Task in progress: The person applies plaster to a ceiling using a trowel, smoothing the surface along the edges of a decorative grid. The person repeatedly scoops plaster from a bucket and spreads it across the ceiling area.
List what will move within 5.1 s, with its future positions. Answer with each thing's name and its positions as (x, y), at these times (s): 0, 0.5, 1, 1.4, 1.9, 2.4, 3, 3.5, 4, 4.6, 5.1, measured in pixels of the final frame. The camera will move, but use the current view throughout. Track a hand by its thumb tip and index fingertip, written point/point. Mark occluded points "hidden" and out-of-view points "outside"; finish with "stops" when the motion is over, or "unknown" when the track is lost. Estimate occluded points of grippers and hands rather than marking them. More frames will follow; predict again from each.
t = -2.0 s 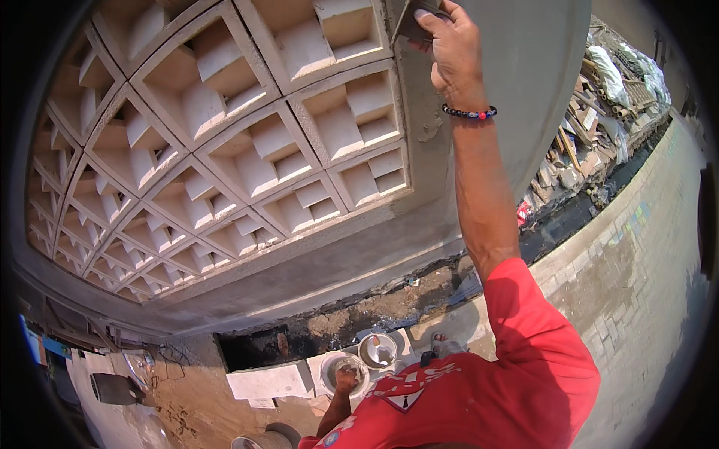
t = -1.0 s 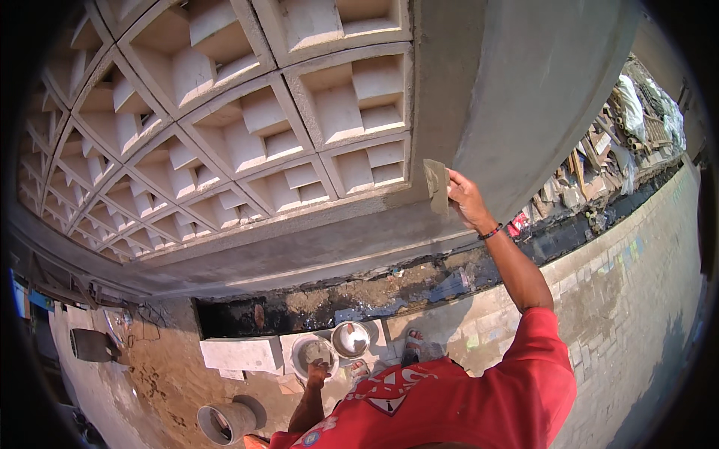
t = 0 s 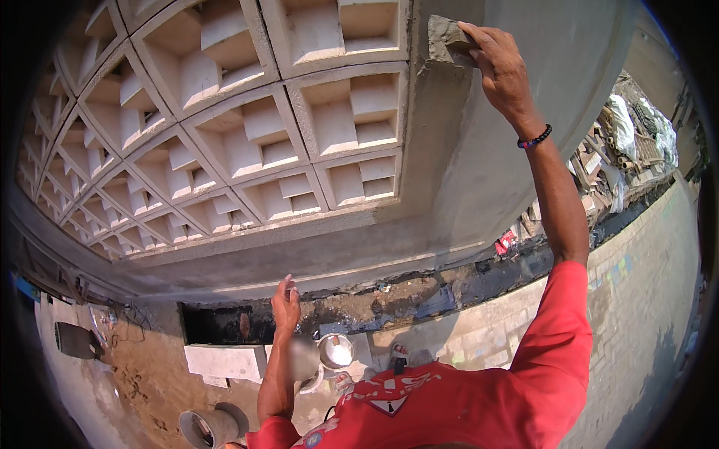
small rectangular plastering trowel: (452, 42) (423, 193) (424, 39) (422, 174) (431, 201) (420, 209) (423, 199) (429, 126) (416, 229) (453, 275) (449, 286)
left hand: (295, 293)/(290, 279) (293, 128)/(279, 93) (324, 77)/(303, 39) (327, 82)/(302, 40) (327, 81)/(301, 39) (329, 79)/(301, 36) (321, 73)/(296, 35) unknown
right hand: (477, 58)/(460, 31) (438, 199)/(422, 187) (457, 47)/(439, 24) (436, 182)/(419, 172) (440, 208)/(434, 189) (434, 216)/(421, 206) (436, 210)/(422, 198) (449, 140)/(436, 124) (427, 234)/(418, 223) (457, 279)/(457, 265) (453, 292)/(454, 278)

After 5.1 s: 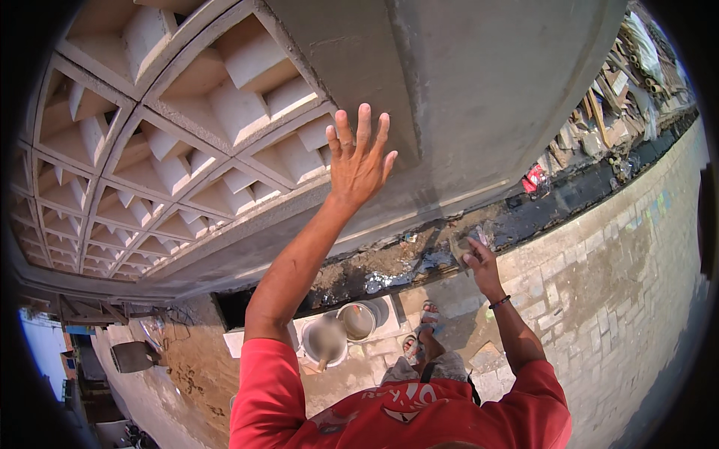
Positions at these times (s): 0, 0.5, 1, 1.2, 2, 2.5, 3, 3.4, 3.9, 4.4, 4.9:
small rectangular plastering trowel: (461, 249) (458, 255) (456, 258) (454, 261) (449, 256) (447, 212) (449, 225) (440, 224) (427, 158) outside outside
right hand: (466, 257)/(467, 239) (463, 261)/(463, 244) (459, 265)/(459, 249) (460, 267)/(459, 251) (457, 261)/(455, 244) (454, 218)/(447, 198) (460, 231)/(452, 209) (451, 230)/(444, 208) (441, 157)/(426, 136) outside outside

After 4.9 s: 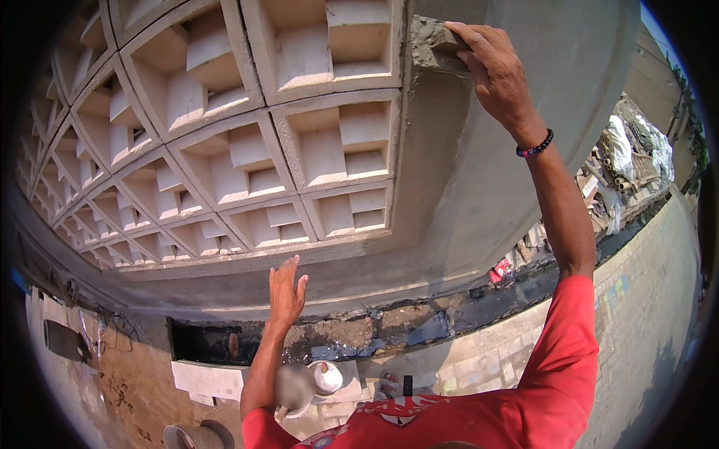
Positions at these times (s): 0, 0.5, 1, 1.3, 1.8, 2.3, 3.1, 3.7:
small rectangular plastering trowel: (439, 46) (414, 220) (453, 80) (418, 207) (400, 274) (416, 252) (376, 248) (358, 252)
left hand: (304, 282)/(296, 261) (303, 119)/(266, 85) (311, 107)/(262, 76) (310, 104)/(258, 74) (312, 106)/(256, 68) (308, 103)/(256, 68) (314, 98)/(255, 56) unknown
right hand: (464, 58)/(448, 33) (426, 229)/(410, 221) (479, 92)/(467, 69) (430, 216)/(416, 206) (409, 278)/(403, 264) (413, 259)/(420, 252) (379, 259)/(386, 251) (364, 263)/(369, 252)

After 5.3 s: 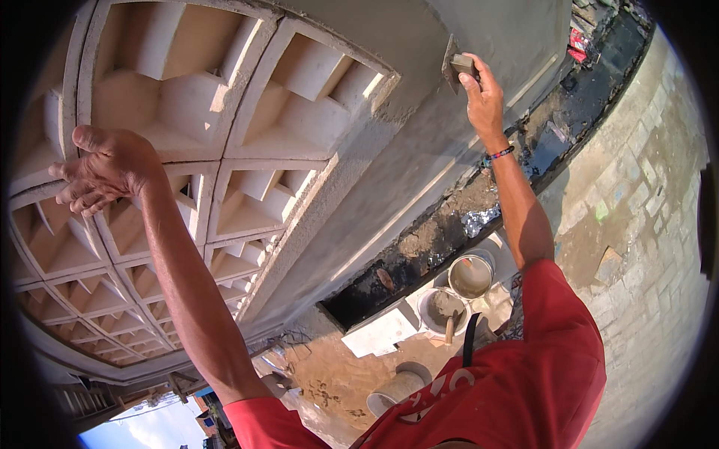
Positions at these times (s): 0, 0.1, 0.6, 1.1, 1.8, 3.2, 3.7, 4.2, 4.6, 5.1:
small rectangular plastering trowel: (453, 64) (435, 71) (443, 132) hidden outside outside hidden hidden hidden hidden
left hand: (75, 129)/(54, 173) (73, 129)/(53, 173) (84, 126)/(62, 167) (114, 102)/(78, 141) (113, 111)/(78, 146) stops
right hand: (458, 81)/(458, 63) (447, 84)/(447, 67) (452, 144)/(436, 122) unknown

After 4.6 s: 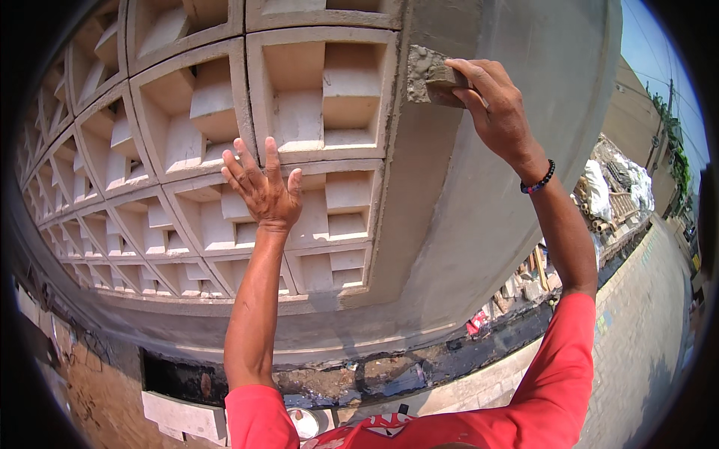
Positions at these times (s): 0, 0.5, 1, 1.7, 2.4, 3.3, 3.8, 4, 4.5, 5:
small rectangular plastering trowel: (434, 77) (448, 67) (397, 215) (434, 47) (415, 101) (424, 211) outside (418, 32) outside outside
right hand: (461, 95)/(448, 70) (471, 78)/(459, 52) (421, 218)/(401, 207) (464, 58)/(448, 36) (445, 95)/(425, 73) (449, 200)/(434, 179) outside (446, 42)/(435, 17) (464, 0)/outside outside

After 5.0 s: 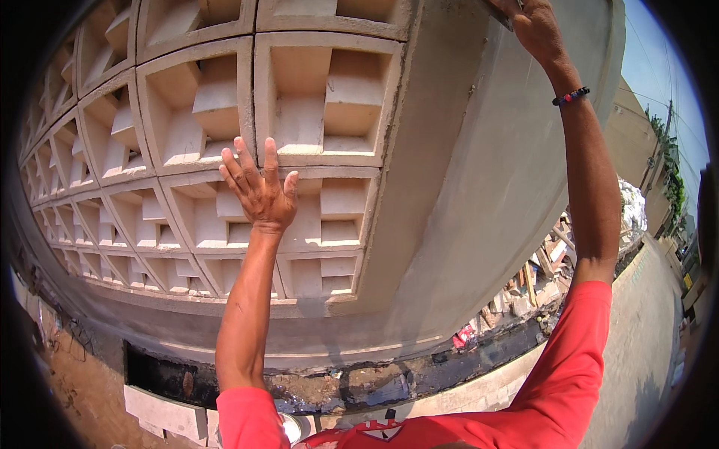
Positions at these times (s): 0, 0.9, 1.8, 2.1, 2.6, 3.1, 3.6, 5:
small rectangular plastering trowel: (498, 9) (384, 291) (416, 273) (421, 276) (484, 74) (458, 124) (481, 151) (438, 180)
left hand: (290, 171)/(266, 139) (287, 173)/(260, 136) (286, 172)/(260, 138) (276, 172)/(250, 140) (277, 176)/(249, 143) unknown
right hand: (495, 4)/outside (399, 295)/(391, 279) (426, 279)/(417, 263) (430, 280)/(423, 263) (502, 76)/(492, 63) (470, 126)/(463, 110) (494, 156)/(488, 135) (452, 198)/(443, 168)

